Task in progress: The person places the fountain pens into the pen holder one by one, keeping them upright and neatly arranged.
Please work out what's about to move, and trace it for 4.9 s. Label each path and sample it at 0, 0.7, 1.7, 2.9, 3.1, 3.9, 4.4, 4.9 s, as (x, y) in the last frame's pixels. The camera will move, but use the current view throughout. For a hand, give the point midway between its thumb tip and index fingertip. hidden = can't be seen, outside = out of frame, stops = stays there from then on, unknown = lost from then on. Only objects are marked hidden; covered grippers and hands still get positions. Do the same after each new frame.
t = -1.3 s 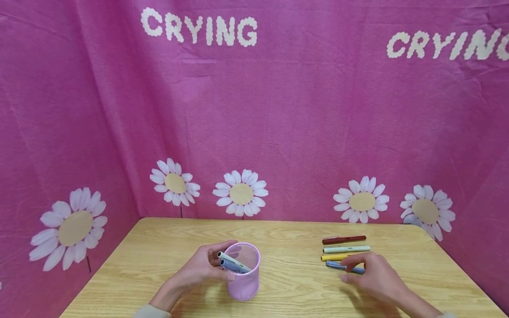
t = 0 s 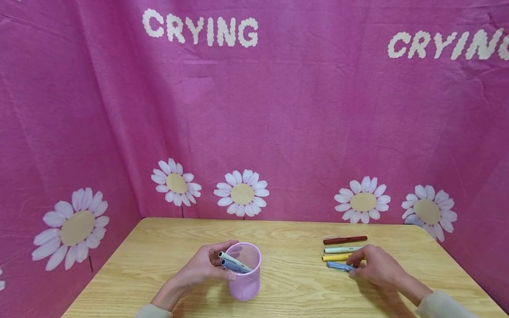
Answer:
blue fountain pen: (347, 268) (347, 272) (347, 274) (345, 272) (344, 271) (337, 270) (332, 267) (326, 263)
right hand: (347, 265) (345, 268) (345, 272) (343, 271) (341, 270) (335, 268) (329, 265) (323, 259)

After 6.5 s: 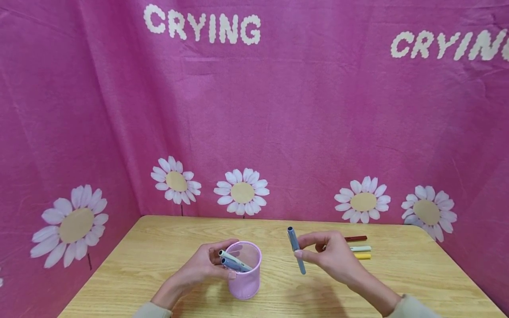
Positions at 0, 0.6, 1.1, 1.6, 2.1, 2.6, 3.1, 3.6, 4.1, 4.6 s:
blue fountain pen: (297, 251) (282, 244) (265, 235) (251, 237) (248, 245) (248, 250) (249, 253) (250, 255) (239, 268) (239, 268)
right hand: (295, 246) (283, 238) (266, 231) (253, 232) (250, 238) (249, 244) (250, 248) (250, 250) (251, 249) (270, 250)

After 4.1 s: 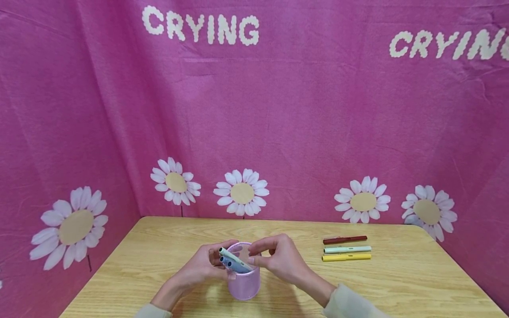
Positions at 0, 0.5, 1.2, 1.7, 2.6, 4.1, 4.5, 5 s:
yellow fountain pen: (347, 257) (347, 257) (347, 257) (347, 257) (347, 257) (343, 265) stops
right hand: (251, 250) (270, 250) (317, 262) (339, 260) (343, 256) (338, 262) (339, 266) (338, 267)

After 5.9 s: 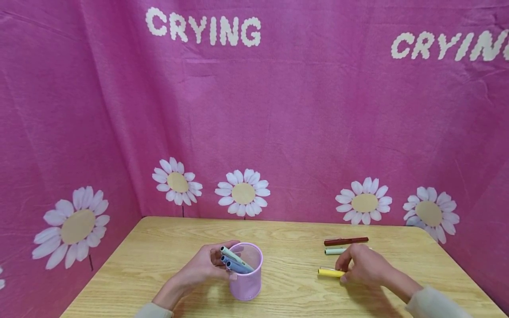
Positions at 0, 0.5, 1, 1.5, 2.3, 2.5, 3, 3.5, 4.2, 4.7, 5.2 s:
yellow fountain pen: (342, 275) (338, 276) (333, 274) (324, 274) (300, 266) (294, 264) (279, 256) (264, 244) (254, 235) (250, 238) (250, 242)
right hand: (339, 273) (335, 274) (329, 271) (318, 267) (295, 259) (290, 257) (276, 250) (264, 238) (253, 227) (251, 230) (251, 234)

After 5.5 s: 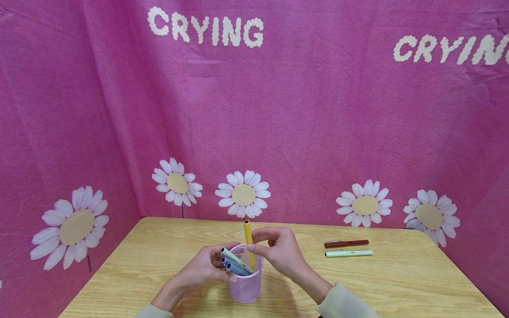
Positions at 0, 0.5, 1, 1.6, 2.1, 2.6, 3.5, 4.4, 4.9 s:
yellow fountain pen: (251, 247) (252, 253) (243, 264) stops
right hand: (251, 239) (252, 244) (253, 250) (289, 256) (324, 262) (346, 257) (345, 250) (342, 251) (341, 257)

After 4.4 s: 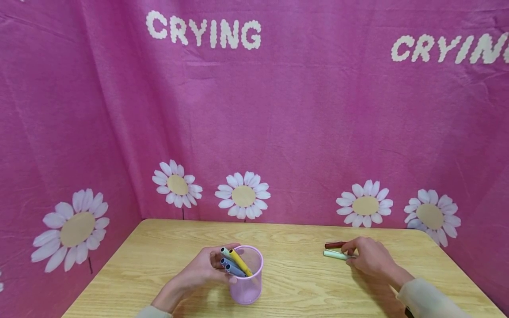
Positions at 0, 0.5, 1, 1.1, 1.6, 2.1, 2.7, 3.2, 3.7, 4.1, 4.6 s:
mint green fountain pen: (347, 257) (344, 263) (343, 267) (341, 267) (337, 269) (337, 272) (329, 272) (323, 271) (314, 273) (308, 272) (300, 270)
right hand: (343, 252) (341, 258) (340, 262) (339, 263) (335, 266) (336, 268) (329, 267) (320, 265) (312, 265) (307, 263) (299, 259)

